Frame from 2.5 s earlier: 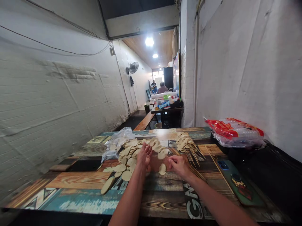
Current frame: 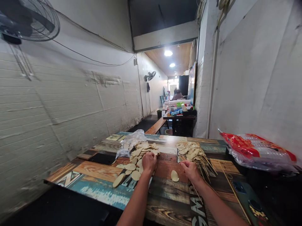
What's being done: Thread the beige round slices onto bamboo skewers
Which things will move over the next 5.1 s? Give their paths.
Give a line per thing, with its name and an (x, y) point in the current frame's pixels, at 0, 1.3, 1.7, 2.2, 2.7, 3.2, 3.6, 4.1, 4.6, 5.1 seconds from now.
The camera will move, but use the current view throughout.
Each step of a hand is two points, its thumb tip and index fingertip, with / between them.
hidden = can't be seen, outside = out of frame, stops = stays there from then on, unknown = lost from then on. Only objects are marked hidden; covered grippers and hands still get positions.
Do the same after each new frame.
bamboo skewer: (182, 163) (177, 164) (173, 159) (170, 165) stops
beige round slice: (155, 154) (163, 158) (163, 153) (162, 154) (161, 154) (161, 156) (163, 154) (163, 154) (165, 156) (166, 153)
left hand: (155, 155)/(156, 157) (164, 162)/(164, 161) (164, 151)/(161, 151) (163, 153)/(161, 153) (161, 151)/(160, 152) (163, 153)/(161, 152) (165, 154)/(163, 152) (163, 152)/(162, 153) (165, 153)/(163, 154) (166, 153)/(164, 153)
right hand: (181, 163)/(179, 165) (178, 166)/(177, 170) (177, 163)/(175, 166) (172, 169)/(172, 173) (172, 171)/(171, 175) (172, 171)/(171, 176) (172, 169)/(172, 175) (172, 168)/(171, 175) (171, 167)/(170, 172) (172, 169)/(169, 169)

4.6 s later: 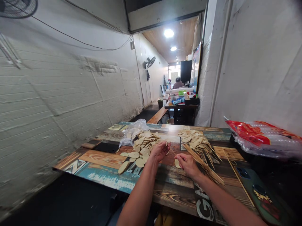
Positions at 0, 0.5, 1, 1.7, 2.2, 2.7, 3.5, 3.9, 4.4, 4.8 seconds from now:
bamboo skewer: (175, 153) (175, 154) (176, 154) (181, 152) (181, 150) (180, 150) (174, 155) stops
beige round slice: (168, 144) (169, 142) (170, 141) (178, 147) (176, 143) (175, 144) (170, 152) stops
beige round slice: hidden hidden hidden hidden (153, 142) (163, 151) (161, 146) (160, 143) stops
left hand: (168, 141)/(166, 142) (169, 141)/(167, 142) (166, 139)/(167, 140) (175, 142)/(176, 145) (157, 144)/(158, 144) (166, 155)/(163, 151) unknown
right hand: (175, 155)/(174, 160) (176, 157)/(172, 156) (177, 155)/(176, 160) (179, 151)/(178, 156) (180, 152)/(178, 155) (180, 153)/(178, 158) (178, 159)/(176, 164) stops

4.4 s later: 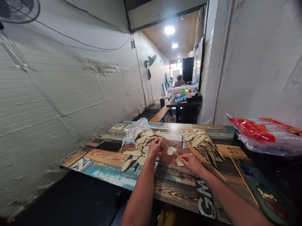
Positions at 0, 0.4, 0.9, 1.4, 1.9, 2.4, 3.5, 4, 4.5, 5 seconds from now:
beige round slice: (162, 142) (163, 142) (163, 142) (164, 141) (165, 141) (165, 140) (169, 143) (168, 145) (168, 146) (171, 150)
left hand: (165, 140)/(164, 141) (166, 142)/(164, 141) (166, 143)/(165, 141) (165, 140)/(164, 140) (165, 139)/(164, 140) (165, 139)/(165, 140) (170, 140)/(170, 141) (169, 140)/(166, 142) (171, 143)/(167, 143) (173, 146)/(171, 146)
right hand: (179, 158)/(178, 163) (179, 158)/(177, 162) (180, 158)/(178, 163) (179, 157)/(177, 161) (178, 156)/(177, 162) (178, 156)/(178, 162) (179, 155)/(177, 160) (179, 156)/(177, 161) (181, 156)/(181, 161) (175, 158)/(174, 149)

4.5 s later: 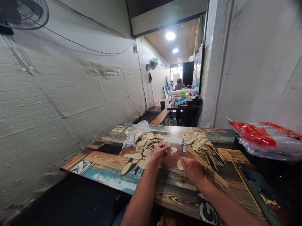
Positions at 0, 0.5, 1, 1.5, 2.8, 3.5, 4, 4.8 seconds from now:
beige round slice: (169, 149) (171, 153) (171, 152) (174, 146) (172, 150) stops
beige round slice: hidden hidden hidden (160, 146) (163, 146) (165, 144) (166, 143) (167, 145)
left hand: (172, 146)/(168, 147) (174, 149)/(171, 149) (173, 146)/(172, 147) (162, 143)/(161, 143) (165, 143)/(162, 144) (165, 143)/(163, 142) (166, 143)/(165, 142) (167, 142)/(167, 143)
right hand: (181, 160)/(181, 164) (176, 162)/(175, 152) (177, 160)/(176, 160) (179, 154)/(179, 154) (178, 158)/(176, 159) stops

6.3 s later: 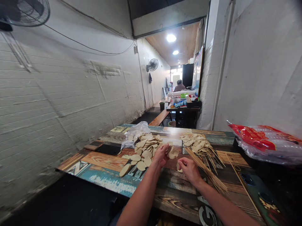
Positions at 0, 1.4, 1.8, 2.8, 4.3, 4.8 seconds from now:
beige round slice: (172, 152) (175, 145) (169, 148) (172, 147) stops
beige round slice: (170, 148) (173, 140) (166, 144) (171, 142) stops
left hand: (170, 143)/(169, 145) (174, 143)/(178, 147) (172, 143)/(172, 145) (169, 141)/(171, 143) (176, 146)/(176, 146) (172, 143)/(173, 145)

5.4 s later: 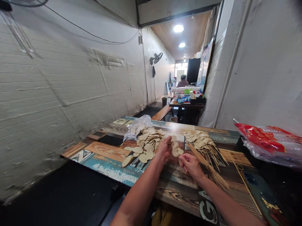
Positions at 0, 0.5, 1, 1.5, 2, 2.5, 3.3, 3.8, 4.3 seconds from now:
bamboo skewer: (179, 154) (186, 149) (184, 150) (182, 152) (176, 154) stops
beige round slice: (177, 152) (185, 147) (182, 148) (181, 150) (177, 155) stops
beige round slice: (175, 145) (183, 142) (180, 142) (179, 144) (171, 147) stops
beige round slice: (173, 139) (180, 138) (177, 140) (175, 142) (166, 147) stops
beige round slice: hidden hidden hidden (160, 144) (163, 139) (163, 138) (163, 137) (162, 138) (164, 140)
left hand: (171, 136)/(171, 138) (162, 142)/(160, 141) (162, 148)/(161, 146) (160, 147)/(161, 145) (164, 138)/(162, 136) stops
right hand: (178, 156)/(179, 162) (185, 149)/(186, 155) (183, 152)/(184, 157) (183, 153)/(184, 159) (179, 159)/(180, 163) (179, 159)/(181, 164) stops

